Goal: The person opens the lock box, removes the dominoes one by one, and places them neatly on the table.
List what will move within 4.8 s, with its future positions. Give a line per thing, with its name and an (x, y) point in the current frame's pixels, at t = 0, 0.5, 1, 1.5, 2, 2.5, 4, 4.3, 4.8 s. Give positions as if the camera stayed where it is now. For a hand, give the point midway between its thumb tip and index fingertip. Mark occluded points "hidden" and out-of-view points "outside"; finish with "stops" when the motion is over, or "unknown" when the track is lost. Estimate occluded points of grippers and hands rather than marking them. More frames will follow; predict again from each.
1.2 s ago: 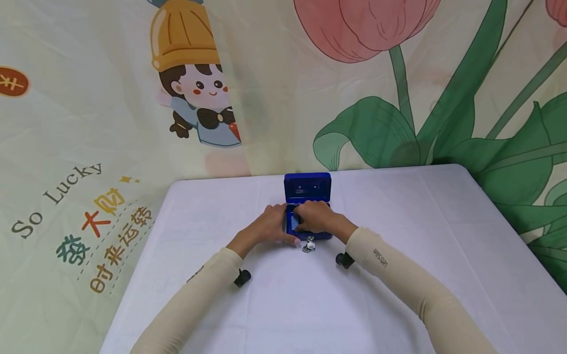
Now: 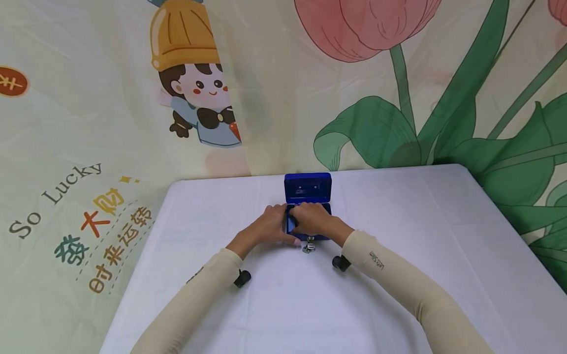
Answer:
light blue domino: (291, 224) (291, 224) (291, 224) (294, 223) (296, 222) (300, 220) (312, 217) (318, 214) (328, 213)
right hand: (275, 224) (275, 225) (275, 224) (277, 224) (279, 222) (283, 222) (295, 219) (301, 216) (311, 216)

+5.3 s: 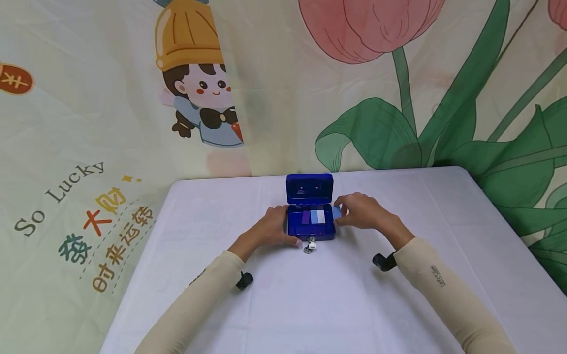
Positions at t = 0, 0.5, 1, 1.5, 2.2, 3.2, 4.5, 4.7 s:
light blue domino: (337, 212) (346, 216) (348, 220) (349, 221) stops
right hand: (320, 215) (328, 217) (330, 221) (331, 223) (331, 224) (331, 224) (303, 217) (299, 218)

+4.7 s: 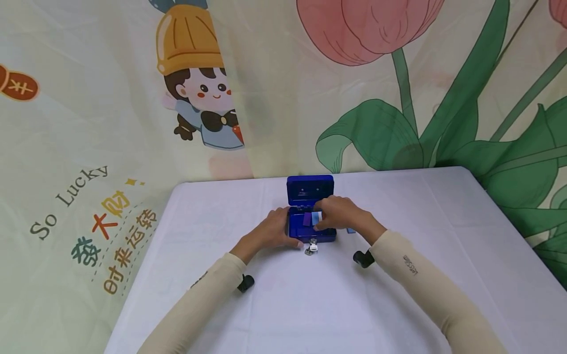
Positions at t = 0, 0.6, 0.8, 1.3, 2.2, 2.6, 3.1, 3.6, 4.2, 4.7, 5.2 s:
purple domino: (307, 219) (307, 219) (307, 219) (307, 219) (305, 222) (302, 222) (297, 224) stops
right hand: (300, 220) (293, 221) (293, 222) (291, 224) (289, 224) (286, 225) (281, 227) stops

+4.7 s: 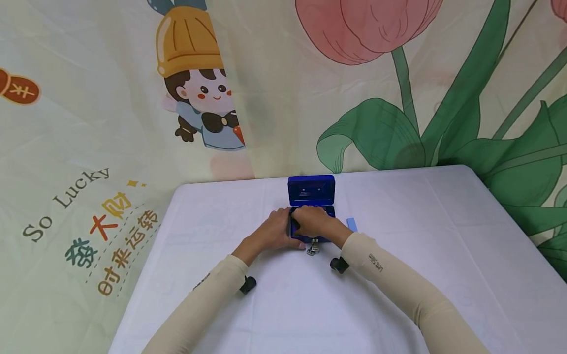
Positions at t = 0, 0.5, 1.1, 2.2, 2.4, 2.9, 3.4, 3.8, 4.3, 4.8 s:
purple domino: (296, 227) (296, 227) (298, 226) (308, 222) (312, 220) (319, 219) (323, 218) (329, 217) (334, 217) (344, 216)
right hand: (278, 227) (279, 227) (281, 226) (291, 224) (294, 223) (301, 222) (305, 221) (310, 219) (317, 218) (326, 218)

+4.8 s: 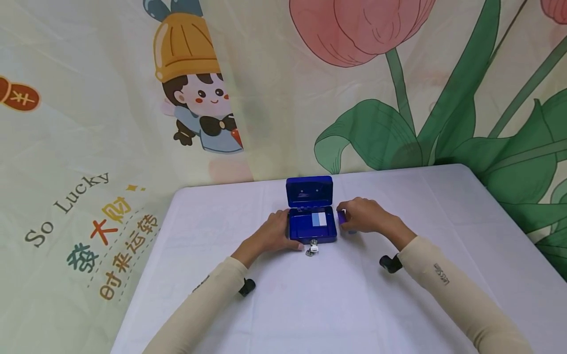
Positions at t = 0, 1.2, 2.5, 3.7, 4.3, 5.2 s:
purple domino: (342, 216) (360, 218) (362, 222) (362, 223) (363, 230) hidden
right hand: (324, 219) (341, 220) (343, 225) (342, 224) (326, 217) (300, 220)

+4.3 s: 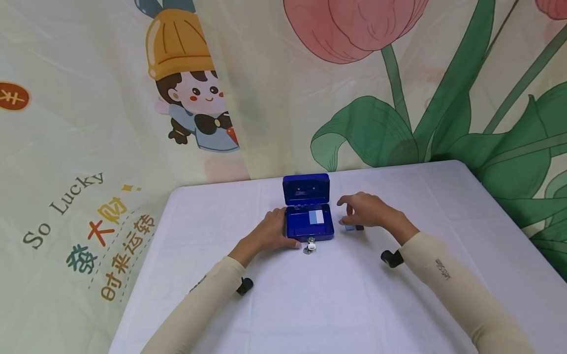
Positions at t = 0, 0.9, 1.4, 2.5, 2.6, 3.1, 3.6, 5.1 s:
light blue domino: (313, 217) (313, 217) (313, 217) (309, 219) (309, 219) (309, 220) (306, 219) (290, 225)
white domino: (320, 216) (320, 216) (318, 216) (316, 218) (316, 218) (316, 220) (313, 219) (297, 225)
right hand: (323, 214) (297, 218) (299, 218) (297, 221) (297, 220) (298, 220) (295, 220) (281, 226)

